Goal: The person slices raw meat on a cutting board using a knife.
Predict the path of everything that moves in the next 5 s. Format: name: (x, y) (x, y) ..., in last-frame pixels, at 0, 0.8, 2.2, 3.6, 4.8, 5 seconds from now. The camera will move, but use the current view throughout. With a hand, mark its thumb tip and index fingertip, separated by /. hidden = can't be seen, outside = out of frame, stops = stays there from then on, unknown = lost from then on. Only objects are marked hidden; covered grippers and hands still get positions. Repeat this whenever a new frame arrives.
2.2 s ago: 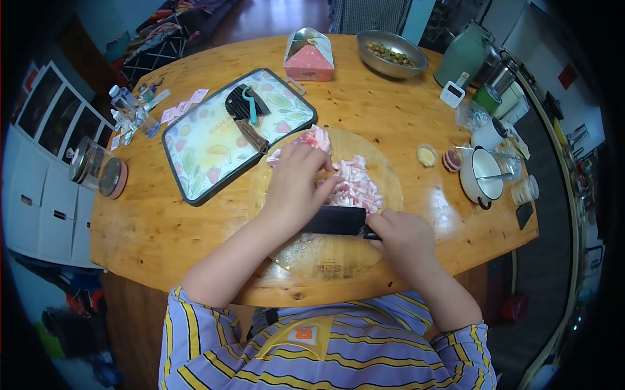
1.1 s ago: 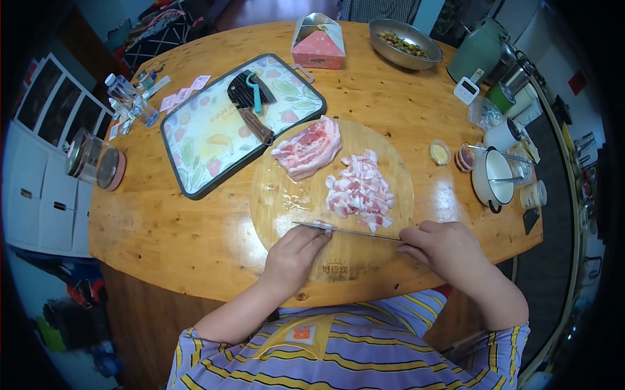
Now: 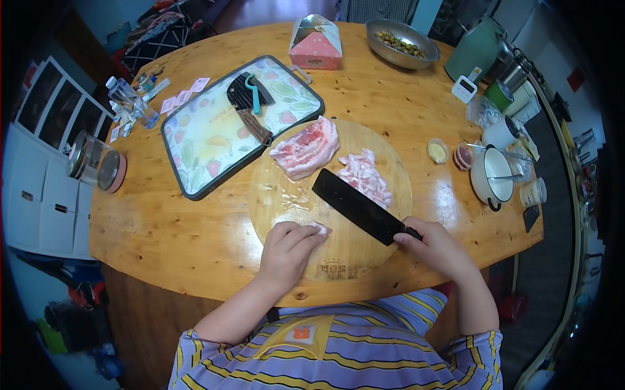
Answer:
black-bladed kitchen knife: (366, 212) (359, 241) (349, 232) (348, 225) (339, 236) (354, 238)
left hand: (316, 242)/(322, 236) (319, 243)/(323, 236) (317, 241)/(321, 235) (338, 195)/(324, 182) (309, 251)/(318, 237) (309, 250)/(318, 237)
right hand: (394, 240)/(402, 237) (395, 266)/(409, 260) (383, 253)/(395, 247) (390, 241)/(388, 235) (379, 257)/(391, 247) (396, 257)/(408, 250)

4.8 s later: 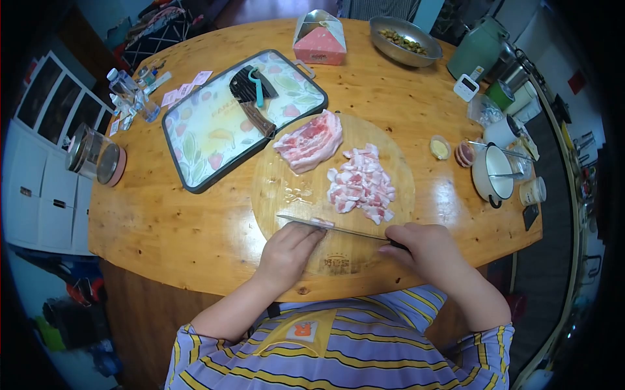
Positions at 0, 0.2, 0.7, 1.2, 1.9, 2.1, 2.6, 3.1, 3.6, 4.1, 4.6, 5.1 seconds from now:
black-bladed kitchen knife: (344, 229) (359, 231) (304, 218) (357, 227) (351, 228) (361, 233) (348, 225) (319, 211) (371, 223) (358, 218) (345, 219) (317, 211)
small strip of raw pork: (323, 224) (322, 224) (318, 221) (323, 221) (327, 221) (329, 222) (327, 216) (317, 206) (319, 212) (309, 212) (314, 213) (309, 205)
left hand: (313, 245)/(321, 230) (313, 243)/(322, 231) (313, 243)/(321, 229) (315, 237)/(321, 228) (320, 238)/(327, 226) (319, 238)/(327, 225) (321, 232)/(326, 224) (316, 223)/(319, 217) (316, 223)/(319, 219) (304, 222)/(301, 218) (306, 221)/(308, 217) (309, 222)/(310, 219)
right hand: (383, 251)/(395, 242) (400, 251)/(412, 244) (342, 235)/(351, 228) (388, 249)/(402, 241) (384, 257)/(400, 253) (392, 262)/(407, 256) (382, 255)/(396, 251) (350, 233)/(365, 228) (397, 248)/(411, 244) (386, 249)/(401, 244) (377, 243)/(391, 234) (349, 233)/(362, 227)

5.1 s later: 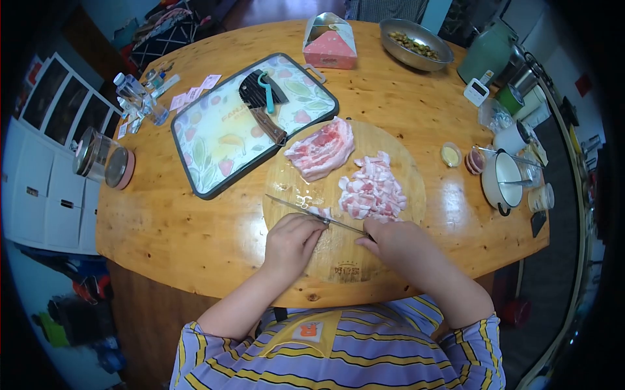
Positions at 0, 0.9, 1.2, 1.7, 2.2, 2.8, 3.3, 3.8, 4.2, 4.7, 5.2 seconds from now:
black-bladed kitchen knife: (328, 219) (394, 232) (387, 243) (379, 244) (359, 243) (380, 203) (394, 207) (394, 179) (383, 208) (387, 211) (390, 214)
large slab of raw pork belly: (322, 149) (322, 149) (322, 149) (322, 149) (324, 150) (320, 157) (307, 197) (336, 216) (340, 223) (342, 223) (340, 217)
pile of sliced pork pieces: (372, 188) (372, 188) (376, 192) (380, 189) (374, 191) (376, 182) (385, 170) stops
left hand: (320, 230)/(321, 228) (330, 213)/(318, 205) (367, 236)/(360, 219) (375, 231)/(364, 215) (308, 161)/(295, 130) (319, 155)/(306, 154) (300, 187)/(294, 187) (332, 220)/(313, 196) (314, 222)/(308, 190) (321, 211)/(313, 192) (320, 202)/(316, 186)
right hand: (359, 242)/(372, 236) (430, 262)/(441, 251) (423, 261)/(428, 250) (413, 260)/(416, 249) (392, 266)/(407, 259) (411, 223)/(423, 224) (425, 227)/(435, 221) (421, 209)/(429, 206) (414, 241)/(422, 236) (416, 250)/(423, 242) (418, 252)/(424, 243)

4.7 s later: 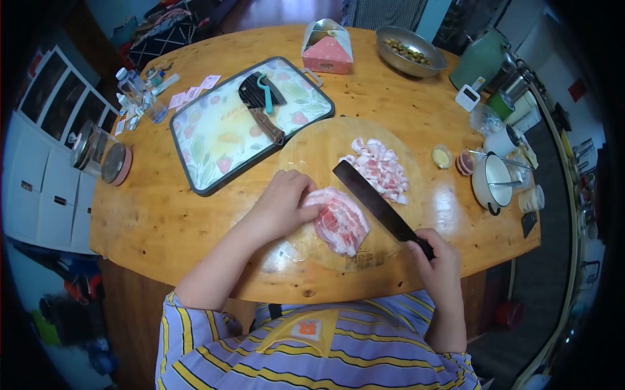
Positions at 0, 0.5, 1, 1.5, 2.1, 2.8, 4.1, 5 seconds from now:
black-bladed kitchen knife: (381, 208) (383, 211) (383, 211) (371, 220) (416, 207) (406, 203) (338, 213) (309, 183)
large slab of raw pork belly: (337, 220) (336, 214) (338, 209) (343, 214) (347, 224) (346, 213) (344, 218) (336, 204)
left hand: (317, 207)/(309, 190) (317, 199)/(313, 183) (335, 244)/(355, 230) (325, 229)/(327, 215) (340, 217)/(345, 194) (333, 214)/(329, 200) (323, 236)/(326, 221) (323, 237)/(327, 225)
right hand: (409, 245)/(416, 237) (411, 247)/(416, 239) (410, 248)/(416, 239) (406, 246)/(410, 237) (439, 244)/(445, 238) (431, 241)/(438, 233) (368, 259)/(370, 241) (335, 226)/(339, 214)

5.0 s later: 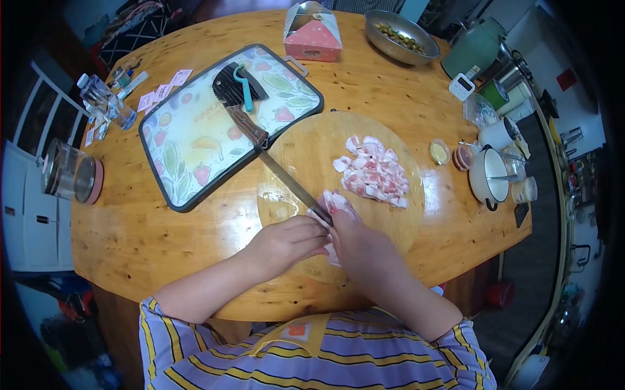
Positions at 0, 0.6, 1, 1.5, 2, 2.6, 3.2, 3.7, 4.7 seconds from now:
black-bladed kitchen knife: (301, 193) (351, 206) (387, 251) (387, 263) (403, 242) (368, 245) (353, 240) (382, 257) (380, 267)
large slab of raw pork belly: (334, 216) (344, 237) (342, 234) (345, 235) (342, 229) (343, 232) (343, 232) (348, 234) (343, 232)
left hand: (321, 252)/(326, 240) (321, 258)/(322, 237) (318, 254)/(315, 237) (332, 267)/(332, 255) (337, 268)/(339, 256) (325, 254)/(321, 244) (324, 255)/(320, 243) (338, 267)/(339, 257) (343, 272)/(349, 265)
right hand: (334, 240)/(337, 226) (391, 246)/(395, 236) (430, 286)/(438, 277) (427, 295)/(437, 290) (434, 281)/(444, 276) (409, 281)/(419, 272) (400, 277)/(400, 264) (429, 290)/(434, 281) (424, 301)/(425, 293)

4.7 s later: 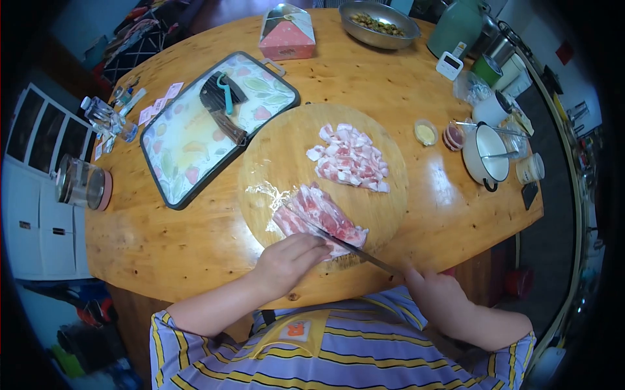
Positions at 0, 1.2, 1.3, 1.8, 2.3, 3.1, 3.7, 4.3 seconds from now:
black-bladed kitchen knife: (365, 255) (378, 262) (367, 258) (368, 256) (338, 241) (309, 229) (294, 224) (297, 234)
left hand: (322, 259)/(325, 251) (332, 267)/(332, 259) (329, 269)/(330, 260) (314, 262)/(312, 247) (305, 260)/(300, 249) (305, 260)/(301, 250) (305, 256)/(298, 247) (303, 262)/(294, 253)
right hand: (415, 291)/(415, 282) (419, 289)/(423, 286) (415, 289)/(417, 285) (404, 289)/(416, 285) (377, 278)/(388, 273) (350, 264)/(355, 256) (343, 260)/(340, 250) (350, 267)/(346, 260)

